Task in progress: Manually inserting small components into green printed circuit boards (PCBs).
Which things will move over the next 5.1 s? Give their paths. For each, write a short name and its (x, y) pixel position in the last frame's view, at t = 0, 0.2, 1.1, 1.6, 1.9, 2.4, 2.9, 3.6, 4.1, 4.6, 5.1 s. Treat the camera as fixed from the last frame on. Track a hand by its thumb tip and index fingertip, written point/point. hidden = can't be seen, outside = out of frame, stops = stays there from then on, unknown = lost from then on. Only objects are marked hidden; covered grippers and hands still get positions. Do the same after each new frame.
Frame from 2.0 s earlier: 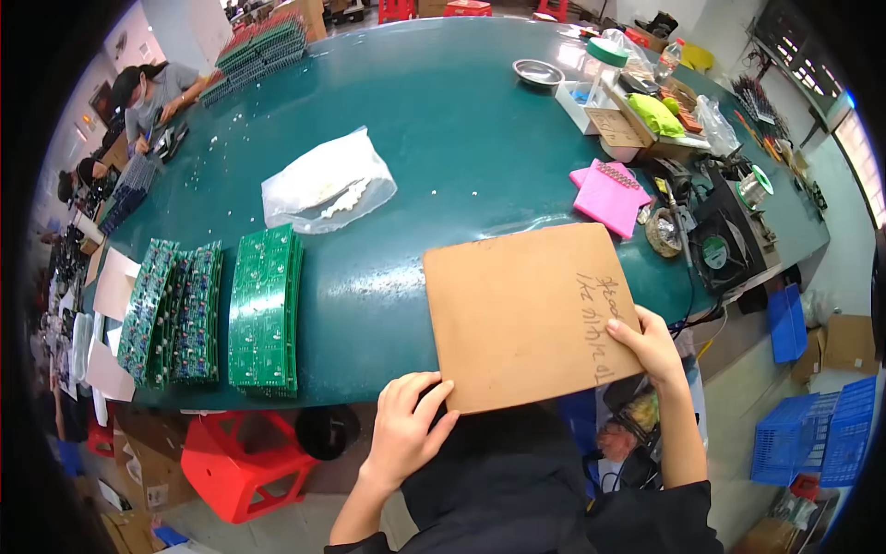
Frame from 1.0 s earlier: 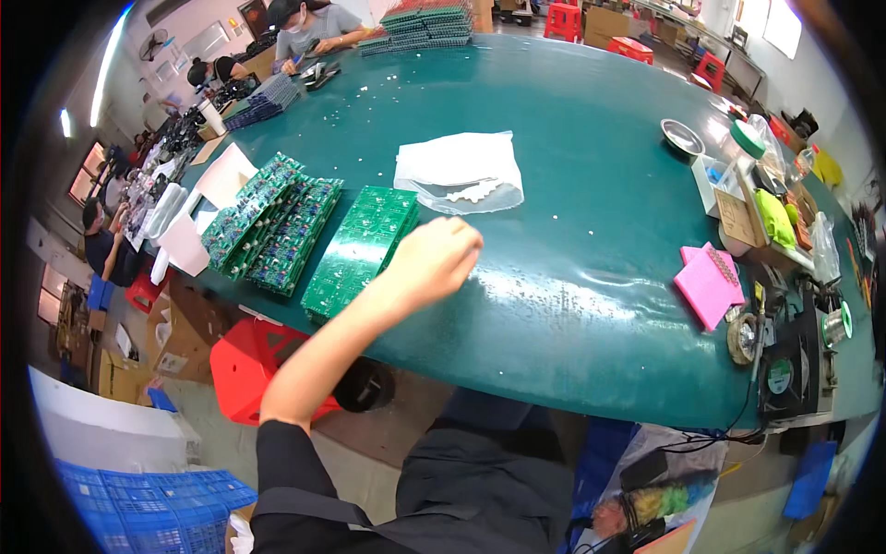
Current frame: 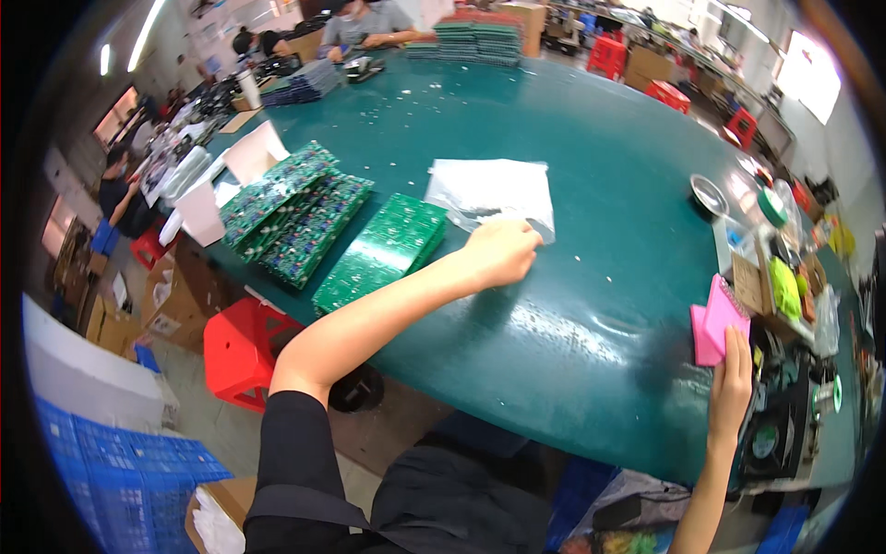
pink foam pad with rows of components: (725, 317) (637, 354) (579, 395) (605, 372) (609, 382) (605, 381) (652, 374) (649, 373) (651, 370) (650, 371) (652, 336)
green circuit board panel: (379, 251) (379, 251) (388, 263) (465, 343) (515, 372) (489, 371) (584, 370) stops
small metal component: hidden hidden hidden hidden hidden hidden hidden hidden hidden (549, 348) (535, 318)
left hand: (527, 248)/(534, 236) (497, 227)/(500, 223) (396, 299)/(375, 242) (415, 409)/(437, 361) (468, 406)/(505, 379) (443, 403)/(475, 383) (590, 355)/(600, 342) (637, 328)/(639, 324) (645, 325)/(642, 319) (543, 351)/(544, 343) (516, 327)/(518, 321)
right hand: (725, 366)/(728, 331) (659, 400)/(647, 369) (521, 225)/(519, 215) (587, 392)/(584, 376) (659, 408)/(659, 397) (642, 374)/(646, 372) (686, 369)/(686, 358) (676, 364)/(682, 358) (668, 368)/(674, 361) (683, 368)/(689, 365) (687, 328)/(688, 327)

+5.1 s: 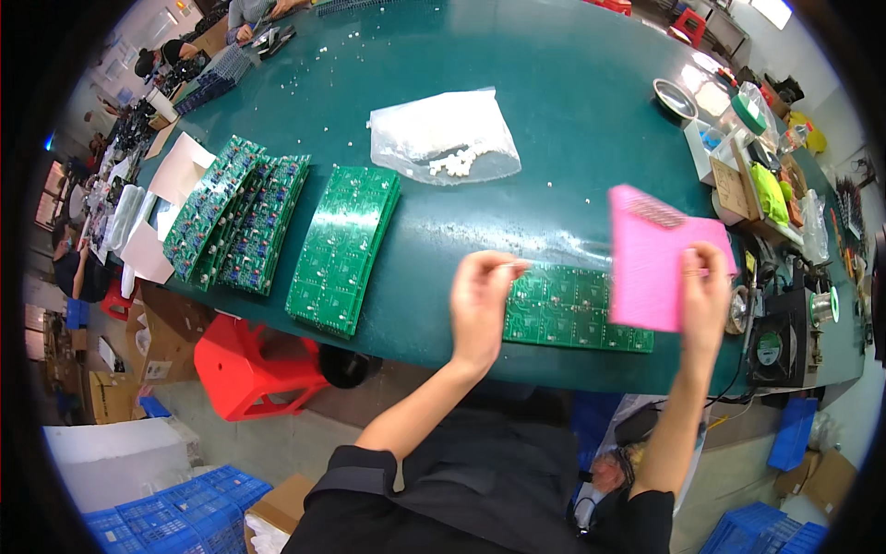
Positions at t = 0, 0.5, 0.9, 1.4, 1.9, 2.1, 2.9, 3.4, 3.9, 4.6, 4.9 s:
pink foam pad with rows of components: (649, 260) (662, 312) (677, 329) stops
small metal component: (526, 265) (511, 323) (594, 338) (594, 349) (571, 349) (584, 340) (549, 340) (537, 295) stops
small white plastic spacer: hidden hidden (647, 346) (594, 350) (568, 344) (558, 341) (550, 342) hidden hidden hidden hidden
left hand: (508, 278)/(509, 270) (496, 321)/(494, 313) (587, 339)/(590, 327) (585, 342)/(588, 333) (562, 351)/(563, 336) (551, 338)/(561, 326) (540, 340)/(543, 336) (511, 317)/(508, 309) (519, 332)/(518, 323) (538, 325)/(529, 323) (518, 328)/(514, 322)
right hand: (686, 251)/(686, 249) (697, 307)/(696, 303) (647, 351)/(658, 338) (589, 353)/(605, 335) (577, 351)/(582, 340) (585, 346)/(592, 334) (554, 347)/(560, 327) (542, 298)/(549, 291) (541, 297)/(547, 291) (555, 291)/(559, 282) (537, 292)/(540, 286)

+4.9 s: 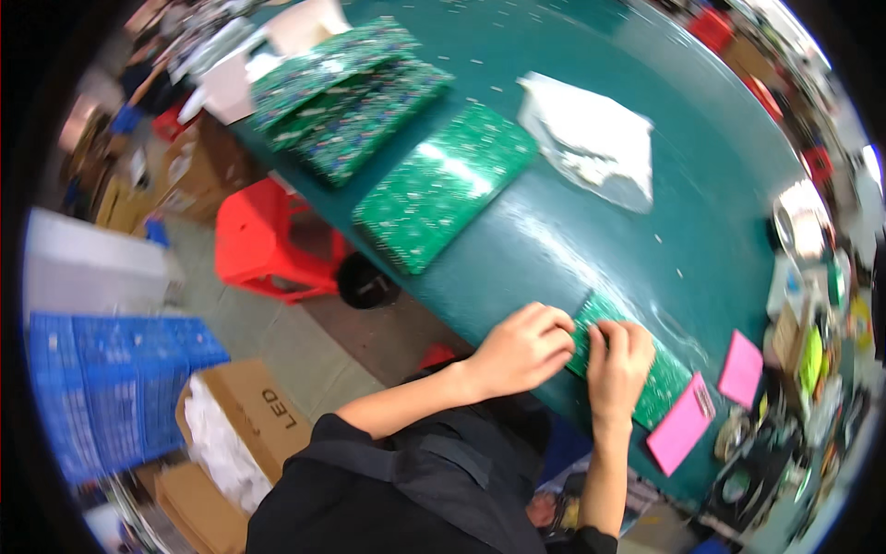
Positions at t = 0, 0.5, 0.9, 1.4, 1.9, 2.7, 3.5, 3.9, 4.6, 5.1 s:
left hand: (564, 354)/(564, 347) (561, 361)/(564, 355) (561, 359)/(563, 354) (563, 359)/(567, 352) (588, 350)/(589, 339) (557, 371)/(569, 350) (557, 369)/(567, 355) unknown
right hand: (595, 331)/(602, 327) (596, 343)/(603, 332) (597, 339)/(602, 328) (594, 340)/(603, 324) (596, 359)/(607, 338) (598, 342)/(606, 334) (599, 342)/(605, 330) (593, 342)/(600, 332) (703, 421)/(715, 417) (706, 424)/(710, 424)

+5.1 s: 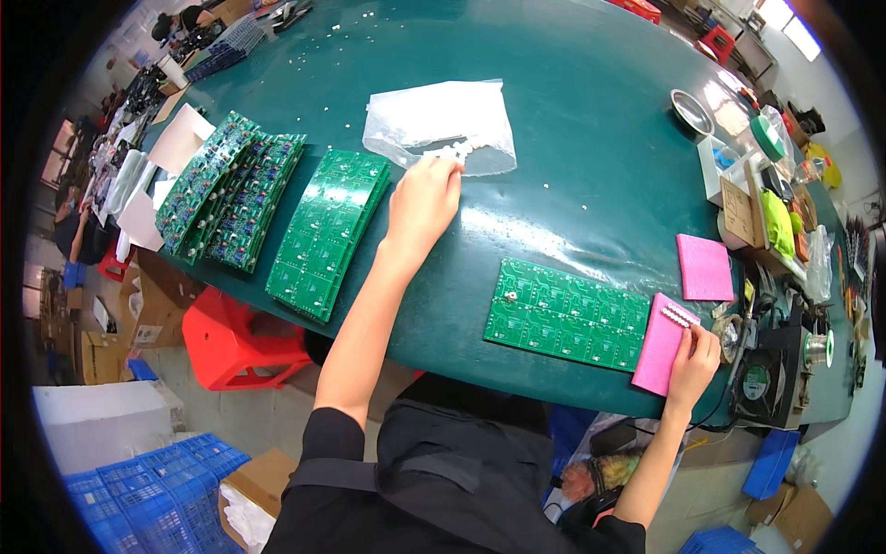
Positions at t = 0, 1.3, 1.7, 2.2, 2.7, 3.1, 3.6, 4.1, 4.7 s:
small metal component: hidden (555, 335) (540, 341) (550, 304) stops
left hand: (457, 177)/(459, 172) (536, 333)/(542, 323) (532, 335)/(530, 326) (489, 310)/(492, 305) (484, 311)/(486, 308) (470, 279)/(475, 275) (449, 156)/(452, 147) (477, 144)/(474, 146) (499, 169)/(493, 164)
right hand: (691, 331)/(695, 329) (554, 341)/(567, 331) (543, 348)/(550, 337) (557, 309)/(562, 301) (553, 310)/(559, 302) (574, 307)/(580, 296) (680, 318)/(686, 313) (687, 317)/(695, 306) (686, 313)/(697, 294)

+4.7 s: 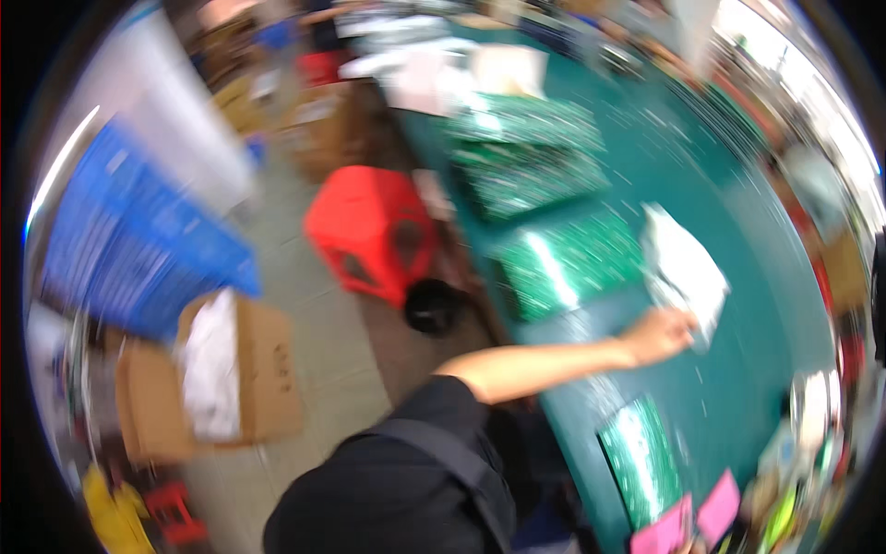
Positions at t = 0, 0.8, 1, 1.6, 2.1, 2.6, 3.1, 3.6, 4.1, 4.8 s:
small metal component: hidden (657, 501) (652, 500) (660, 480) (656, 475) stops
small white plastic spacer: hidden hidden hidden hidden hidden (665, 388) (652, 481) (650, 505) (646, 508) hidden
left hand: (695, 345)/(693, 338) (636, 492)/(640, 488) (632, 492)/(637, 486) (665, 334)/(672, 329) (674, 314)/(674, 310) (667, 384)/(669, 382) (653, 477)/(659, 474) (651, 502)/(650, 501) (650, 505)/(648, 503) (668, 389)/(667, 388)
right hand: (687, 532)/(702, 527) (638, 502)/(648, 503) (630, 501)/(643, 501) (647, 485)/(657, 485) (643, 480)/(652, 481) (668, 505)/(679, 502) (677, 541)/(677, 543) (647, 513)/(657, 512) (644, 513)/(655, 514) (649, 503)/(657, 504)

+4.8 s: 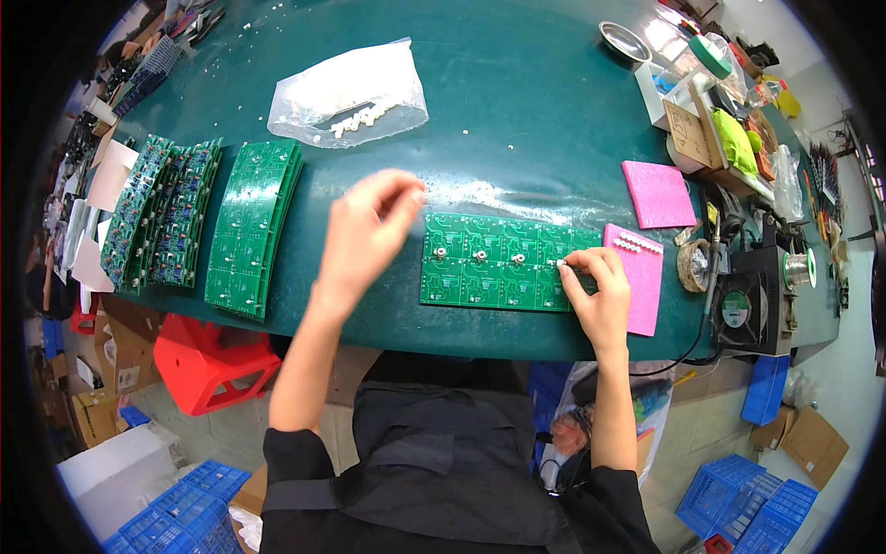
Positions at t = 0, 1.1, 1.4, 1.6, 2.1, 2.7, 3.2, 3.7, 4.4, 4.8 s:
small metal component: hidden (636, 247) (607, 284) (562, 303) (539, 317) (587, 264) stops
small metal component: hidden hidden hidden hidden hidden hidden hidden hidden (642, 248) (615, 285)
small white plastic spacer: hidden (453, 227) (533, 297) (542, 306) (535, 318) hidden hidden hidden hidden hidden
left hand: (413, 194)/(415, 191) (449, 229)/(454, 217) (527, 299)/(532, 285) (538, 306)/(542, 296) (532, 315)/(529, 302) (487, 290)/(488, 284) unknown
right hand: (565, 269)/(572, 262) (643, 251)/(647, 246) (610, 289)/(616, 267) (566, 308)/(574, 291) (545, 323)/(552, 310) (593, 271)/(601, 266) (593, 270)/(600, 262) (591, 269)/(597, 260) (641, 253)/(645, 253) (612, 286)/(620, 274)

